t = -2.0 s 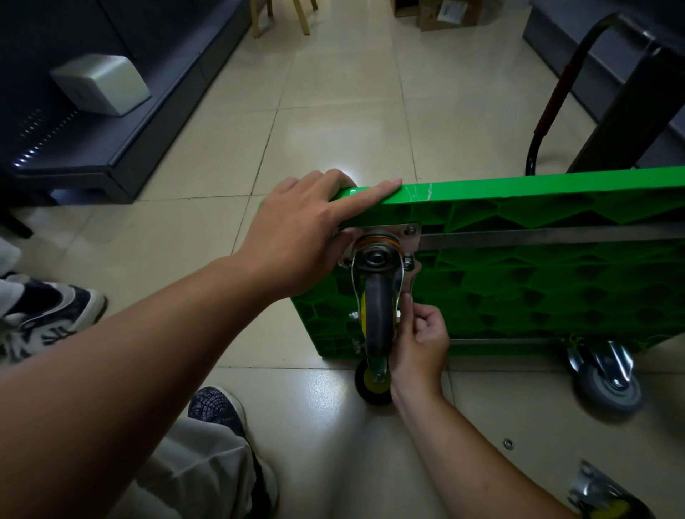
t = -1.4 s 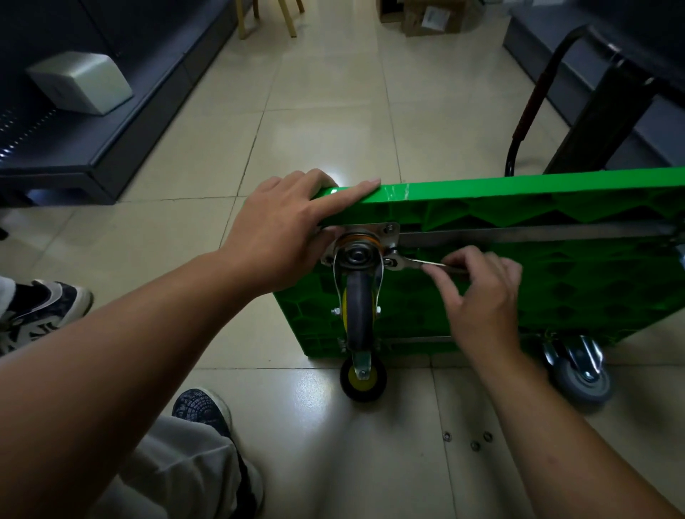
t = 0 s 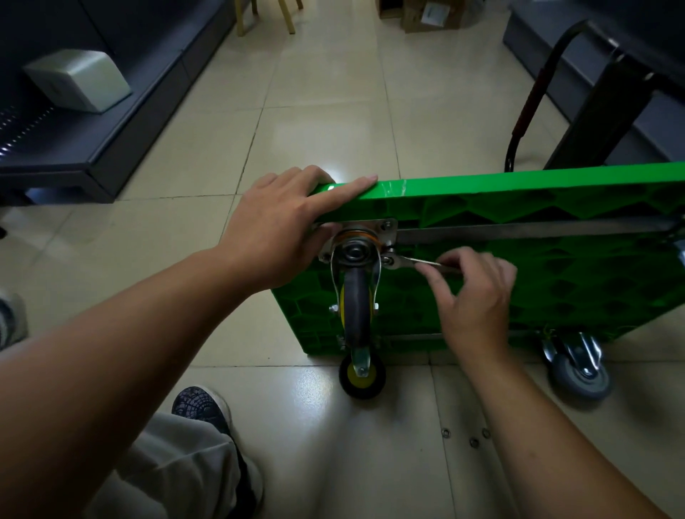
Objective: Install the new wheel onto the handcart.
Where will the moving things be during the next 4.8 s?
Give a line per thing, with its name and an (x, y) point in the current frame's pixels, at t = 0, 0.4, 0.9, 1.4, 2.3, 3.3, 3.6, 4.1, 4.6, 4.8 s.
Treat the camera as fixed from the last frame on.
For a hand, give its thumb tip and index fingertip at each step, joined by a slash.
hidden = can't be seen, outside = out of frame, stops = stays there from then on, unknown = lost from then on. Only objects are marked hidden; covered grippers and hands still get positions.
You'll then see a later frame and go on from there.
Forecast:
green platform handcart: (476, 262) (473, 263) (466, 260) (478, 262) (473, 264) (459, 250) (478, 260) (492, 266) stops
silver open-end wrench: (439, 265) (390, 311) (386, 290) (436, 266) (400, 415) (403, 434) stops
right hand: (424, 266)/(443, 268) (393, 315)/(391, 327) (381, 284)/(381, 296) (418, 268)/(439, 270) (398, 422)/(394, 419) (401, 432)/(409, 442) (420, 352)/(411, 365) (402, 255)/(386, 273) (388, 254)/(379, 268) (380, 258)/(389, 265)

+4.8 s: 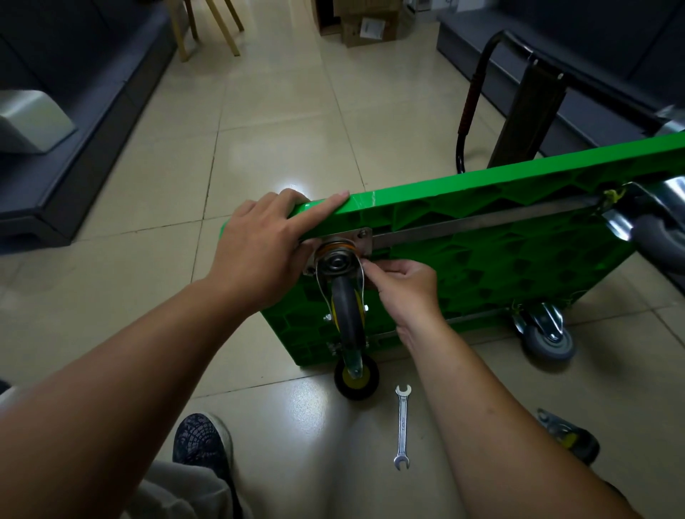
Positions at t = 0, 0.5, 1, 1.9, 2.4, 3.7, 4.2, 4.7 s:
green platform handcart: (455, 255) (454, 254) (454, 253) (455, 253) (456, 253) (442, 250) (440, 247) (450, 258)
small steel nut: (364, 260) (366, 260) (364, 260) (365, 260) (371, 266) (441, 426) stops
right hand: (359, 262)/(368, 267) (367, 267)/(373, 267) (360, 261)/(369, 268) (362, 262)/(366, 270) (366, 275)/(374, 272) (435, 432)/(438, 430) (435, 416)/(447, 419) (365, 262)/(361, 289)

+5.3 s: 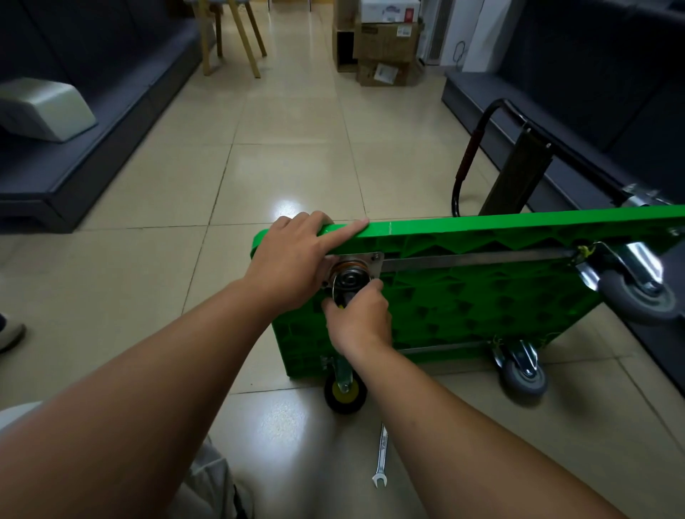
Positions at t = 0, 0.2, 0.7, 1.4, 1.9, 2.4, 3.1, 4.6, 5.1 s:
green platform handcart: (444, 289) (443, 290) (473, 294) (455, 281) (455, 281) (455, 281) (455, 281) (455, 281) (442, 288)
black and yellow swivel caster: (349, 289) (350, 290) (408, 327) (593, 429) (576, 459) (578, 424) (575, 433) stops
black and yellow swivel caster: (534, 472) (534, 472) (534, 472) (534, 472) (534, 472) (534, 472) (533, 471) (404, 334) (363, 305)
left hand: (335, 251)/(360, 210) (334, 252)/(361, 212) (401, 277)/(426, 227) (537, 385)/(548, 360) (510, 408)/(518, 383) (502, 408)/(508, 383) (495, 406)/(499, 384) (337, 228)/(351, 196) (325, 257)/(314, 211)
right hand: (327, 298)/(366, 284) (327, 299)/(365, 287) (380, 340)/(410, 326) (564, 416)/(595, 422) (563, 450)/(585, 454) (566, 422)/(590, 431) (514, 463)/(547, 465) (384, 350)/(410, 319) (345, 321)/(374, 289)

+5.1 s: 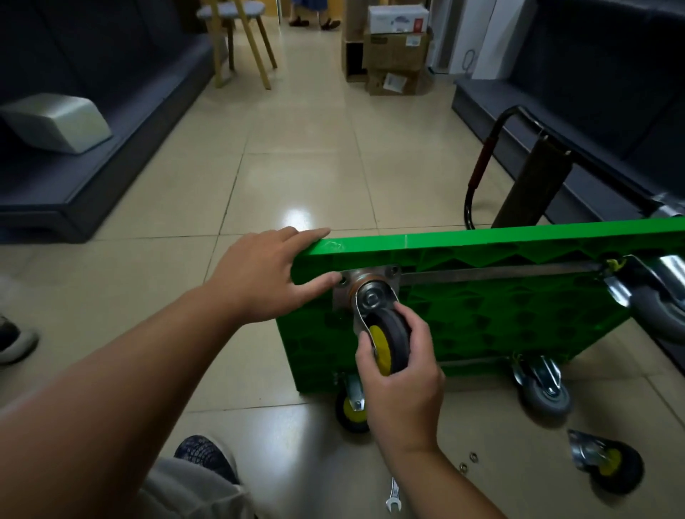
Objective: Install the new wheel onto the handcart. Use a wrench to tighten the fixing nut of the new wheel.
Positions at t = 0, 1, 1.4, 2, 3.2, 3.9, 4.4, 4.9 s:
green platform handcart: (460, 302) (454, 299) (457, 296) (397, 245) (382, 244) (379, 250) (381, 245) (387, 247)
black and yellow swivel caster: (380, 323) (367, 313) (369, 313) (373, 307) (451, 285) (456, 284) (454, 285) (471, 302)
small steel nut: (436, 471) (436, 471) (436, 471) (436, 471) (436, 471) (436, 470) (432, 415) (445, 314)
left hand: (340, 272)/(328, 223) (337, 278)/(320, 246) (336, 285)/(306, 261) (333, 307)/(291, 308) (417, 276)/(406, 195) (422, 267)/(413, 201) (412, 269)/(411, 193) (426, 288)/(418, 209)
right hand: (361, 339)/(391, 306) (345, 319)/(402, 290) (348, 324)/(387, 293) (355, 330)/(370, 279) (425, 322)/(456, 279) (426, 473)/(443, 469) (430, 425)/(434, 417) (439, 323)/(448, 310)

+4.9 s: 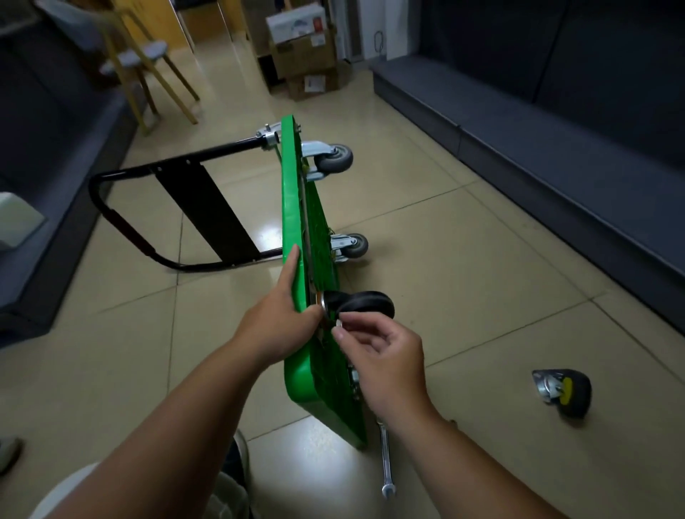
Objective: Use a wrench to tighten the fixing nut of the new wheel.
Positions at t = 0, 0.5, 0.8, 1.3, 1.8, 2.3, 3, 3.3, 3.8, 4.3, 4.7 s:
green platform handcart: (310, 262) (308, 262) (307, 261) (308, 260) (307, 262) (308, 262) (307, 262) (306, 261) (305, 263) (305, 276) (304, 271)
silver open-end wrench: (385, 458) (385, 458) (385, 458) (385, 458) (385, 458) (385, 458) (385, 458) (385, 458) (385, 458) (383, 450) (391, 441)
black and yellow swivel caster: (359, 306) (359, 309) (358, 309) (359, 307) (358, 305) (359, 305) (358, 306) (358, 305) (353, 313) (343, 304) (344, 305)
small steel nut: (338, 323) (322, 330) (321, 327) (322, 320) (321, 320) (323, 323) (323, 324) (324, 324) (317, 330) stops
right hand: (335, 333)/(340, 319) (319, 336)/(323, 325) (323, 333)/(325, 319) (322, 323)/(323, 316) (322, 325)/(323, 314) (326, 325)/(323, 321) (336, 319)/(324, 328) (332, 323)/(323, 329) (368, 360)/(360, 369) (384, 468)/(392, 464) (391, 451)/(382, 441)

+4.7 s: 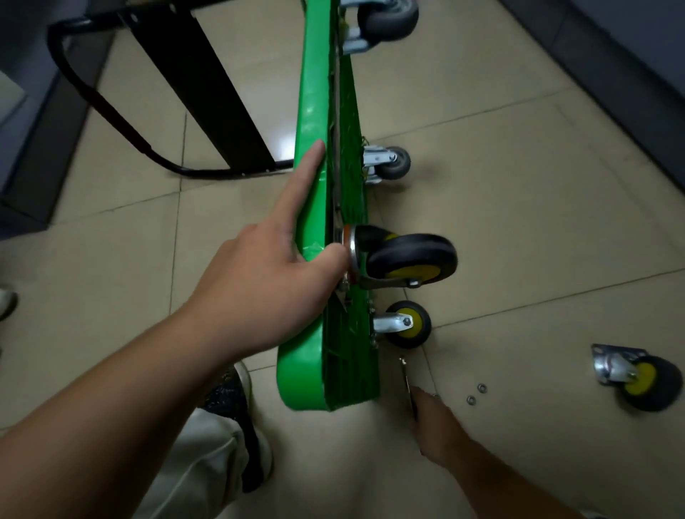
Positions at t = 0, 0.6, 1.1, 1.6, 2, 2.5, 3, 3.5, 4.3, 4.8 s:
green platform handcart: (337, 193) (342, 183) (338, 174) (334, 180) (332, 181) (334, 175) (346, 172) (345, 169) (346, 175) (340, 171)
silver open-end wrench: (412, 405) (448, 398) (358, 364) (367, 403) outside (360, 332) (355, 331) (383, 399) (358, 320) (383, 408)
black and yellow swivel caster: (400, 258) (417, 271) (404, 271) stops
small steel nut: (345, 285) (345, 285) (344, 290) (348, 288) (349, 303) (350, 289) (341, 287) (347, 294) (338, 287) (344, 289)
left hand: (346, 247)/(328, 125) (356, 243)/(331, 127) (347, 247)/(320, 133) (341, 234)/(319, 130) (342, 232)/(322, 130) (348, 240)/(326, 131) (344, 244)/(328, 132) (347, 246)/(336, 130) (340, 240)/(327, 134) (341, 238)/(327, 129)
right hand: (410, 413)/(400, 399) (411, 340)/(402, 290) (360, 354)/(360, 303) (363, 355)/(359, 293) (347, 332)/(326, 367) (379, 330)/(374, 285) (355, 336)/(350, 289) (355, 373)/(354, 315) (360, 322)/(357, 282) (340, 319)/(322, 324)

